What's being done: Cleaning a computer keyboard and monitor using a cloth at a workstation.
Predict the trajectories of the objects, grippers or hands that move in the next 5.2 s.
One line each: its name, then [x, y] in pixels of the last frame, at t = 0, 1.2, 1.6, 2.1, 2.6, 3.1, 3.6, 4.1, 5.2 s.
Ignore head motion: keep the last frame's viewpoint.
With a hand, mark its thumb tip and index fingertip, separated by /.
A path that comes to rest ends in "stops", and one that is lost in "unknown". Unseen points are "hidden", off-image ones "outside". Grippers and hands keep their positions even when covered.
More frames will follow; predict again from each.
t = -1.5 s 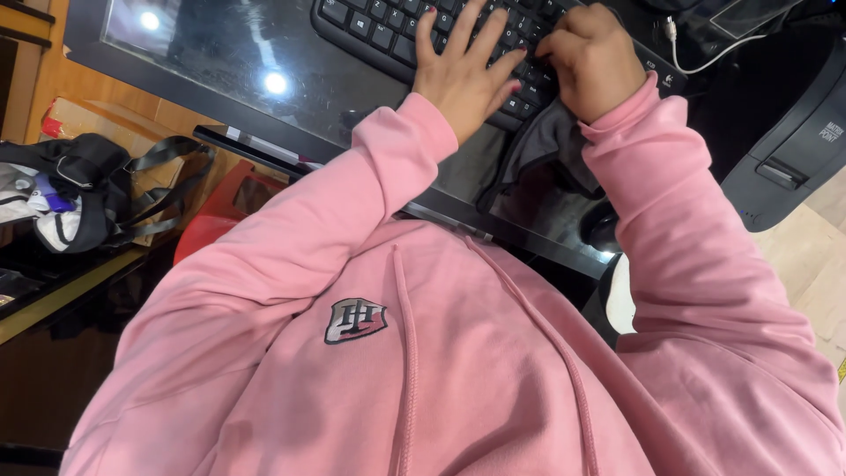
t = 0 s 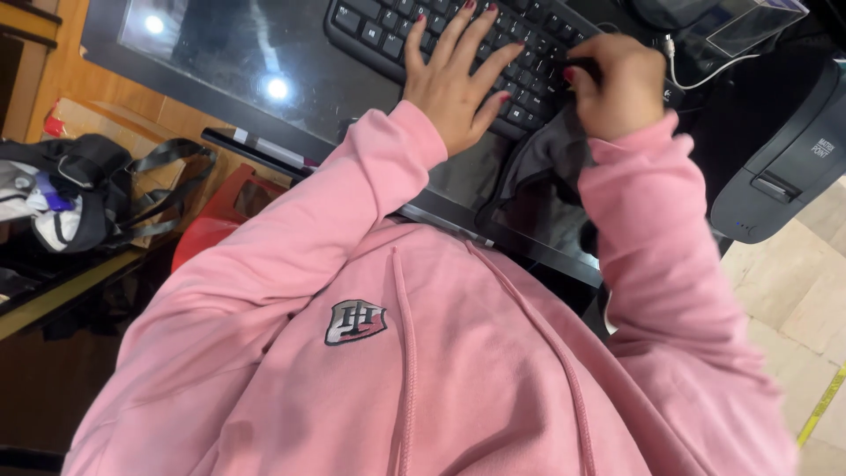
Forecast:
gray and yellow cleaning cloth: [545, 156] [576, 199] [566, 187] [522, 172] [506, 152] [426, 98] [450, 103] [498, 94] [584, 178]
left hand: [505, 99]/[519, 43] [508, 157]/[519, 136] [505, 177]/[508, 166] [454, 55]/outside [413, 90]/outside [399, 103]/outside [400, 107]/outside [406, 109]/outside [554, 133]/[574, 44]
right hand: [577, 81]/[575, 66] [649, 196]/[641, 192] [504, 189]/[516, 178] [523, 143]/[539, 128] [514, 108]/[525, 95] [452, 15]/outside [498, 33]/[493, 17] [536, 20]/[548, 9] [664, 156]/[672, 154]

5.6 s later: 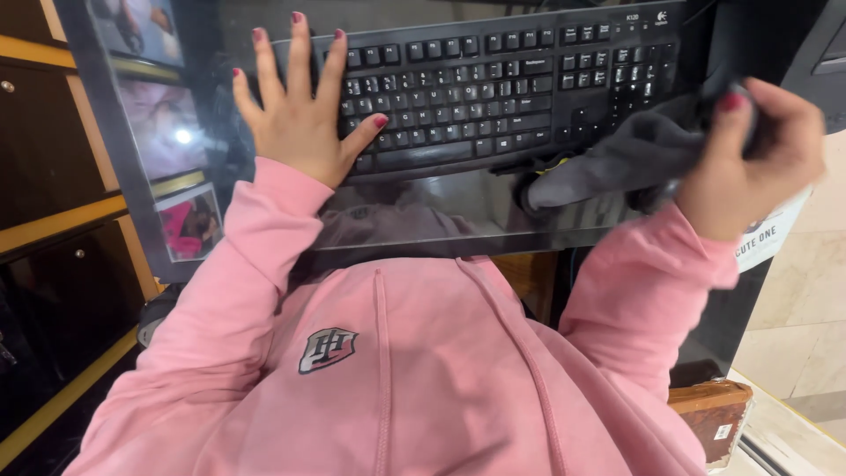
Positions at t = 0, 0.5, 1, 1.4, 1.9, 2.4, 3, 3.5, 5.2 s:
gray and yellow cleaning cloth: [624, 159] [589, 160] [576, 163] [629, 65] [579, 57] [555, 87] [492, 111] [411, 95] outside
left hand: [386, 121]/[340, 34] [417, 163]/[362, 28] [419, 161]/[366, 26] [417, 161]/[365, 26] [412, 163]/[358, 26] [390, 166]/[293, 29] [357, 184]/[253, 44] [350, 189]/[235, 45] unknown
right hand: [732, 98]/[746, 98] [626, 58]/[624, 48] [612, 39]/[611, 25] [531, 35]/[526, 33] [487, 30]/[471, 22] [472, 46]/[463, 42] [400, 42]/[392, 40] [270, 58]/[265, 58] unknown

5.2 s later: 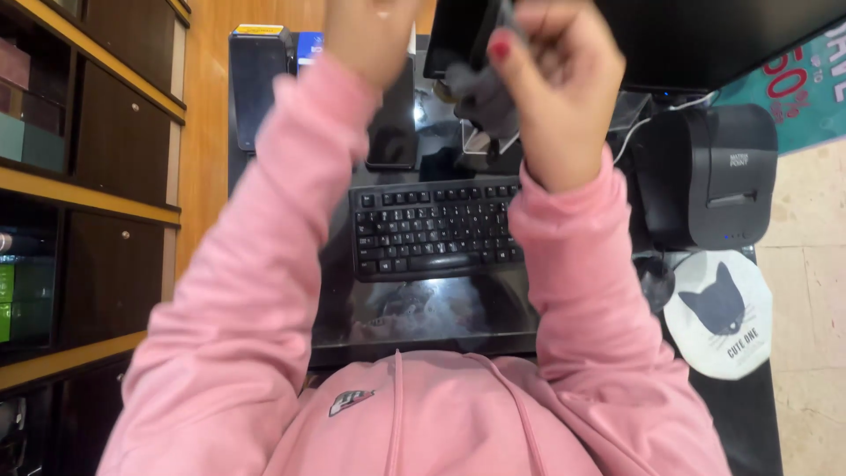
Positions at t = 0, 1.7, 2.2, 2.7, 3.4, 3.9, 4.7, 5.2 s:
gray and yellow cleaning cloth: [484, 90] hidden [461, 56] [439, 55] [416, 94] [453, 139] [514, 97] [469, 82]

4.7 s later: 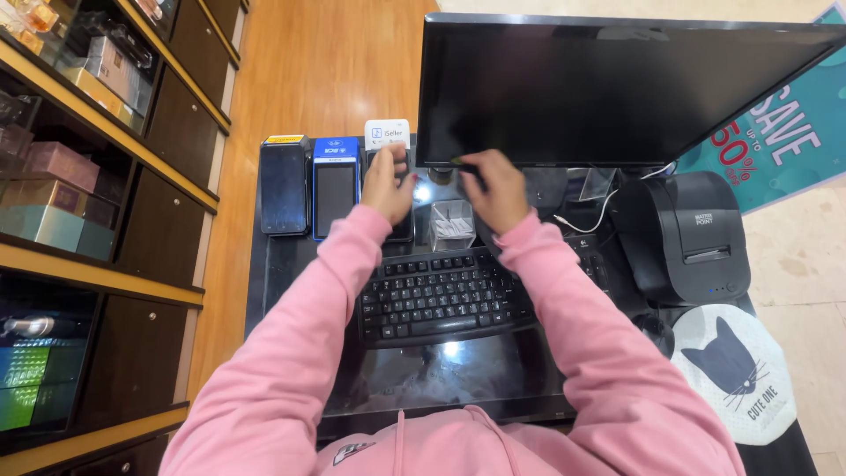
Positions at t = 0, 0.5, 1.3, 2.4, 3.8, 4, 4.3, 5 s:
gray and yellow cleaning cloth: [465, 178] [431, 172] [493, 214] [549, 199] hidden [644, 132] [472, 142] [617, 227]
left hand: [417, 180]/[410, 154] [414, 159]/[421, 143] [411, 153]/[410, 144] [410, 149]/[417, 121] [404, 148]/[414, 119] [406, 147]/[416, 120] [401, 146]/[413, 119] [368, 210]/[355, 193]
right hand: [470, 168]/[472, 154] [428, 177]/[424, 173] [499, 171]/[504, 174] [626, 162]/[630, 162] unknown

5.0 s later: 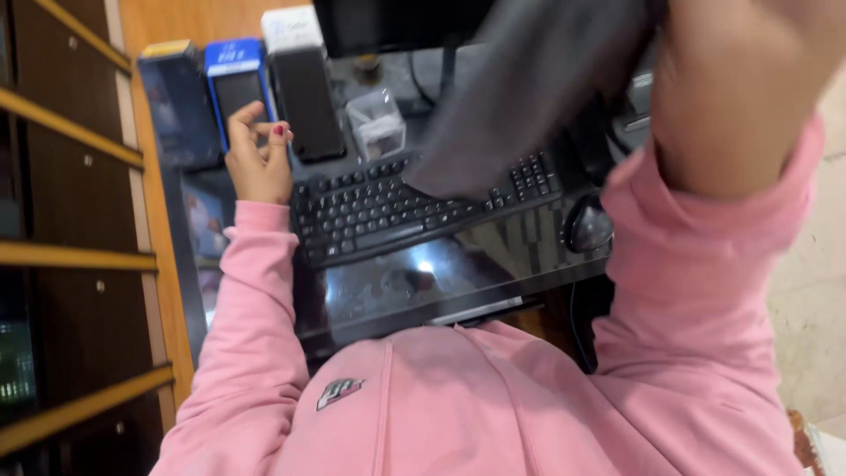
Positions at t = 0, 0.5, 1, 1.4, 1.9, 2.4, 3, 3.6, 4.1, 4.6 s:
gray and yellow cleaning cloth: [535, 93] [517, 240] [492, 165] [450, 102] [424, 98] [510, 93] [520, 237] [493, 244] [465, 230] [463, 231]
small clear plastic box: [377, 126] [377, 126] [377, 126] [377, 126] [377, 126] [377, 126] [399, 116] [406, 137] stops
left hand: [282, 127]/[262, 108] [477, 264]/[474, 251] [454, 188]/[442, 155] [396, 190]/[386, 169] [364, 147]/[349, 123] [352, 95]/[329, 60] [401, 135]/[364, 104] [346, 282]/[301, 196] [343, 281]/[296, 195] [342, 281]/[294, 195]
right hand: [543, 68]/[543, 50] [546, 224]/[551, 197] [529, 139]/[504, 118] [450, 108]/[460, 73] [445, 113]/[417, 97] [530, 109]/[518, 79] [533, 248]/[523, 223] [521, 221]/[520, 225] [459, 209]/[465, 201] [452, 207]/[453, 203]

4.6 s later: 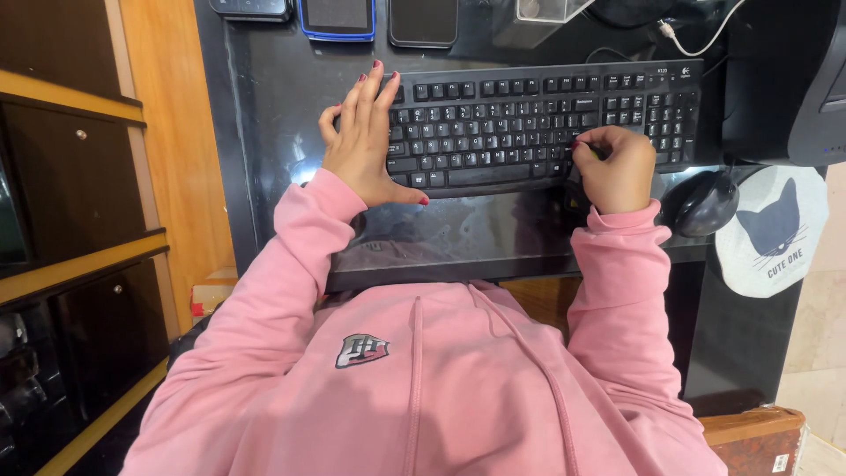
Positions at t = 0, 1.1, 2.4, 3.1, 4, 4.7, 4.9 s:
gray and yellow cleaning cloth: [582, 178] [573, 187] [559, 198] [551, 186] [712, 222] [585, 187] [584, 193]
left hand: [423, 207]/[390, 77] [420, 208]/[386, 80] [417, 210]/[387, 84] [418, 209]/[388, 87] [416, 200]/[390, 85] [410, 201]/[385, 92] [410, 204]/[385, 96]
right hand: [580, 144]/[582, 138] [575, 145]/[578, 141] [557, 146]/[564, 142] [553, 136]/[562, 137] [811, 227]/[792, 216] [585, 135]/[586, 132] [578, 130]/[594, 123]

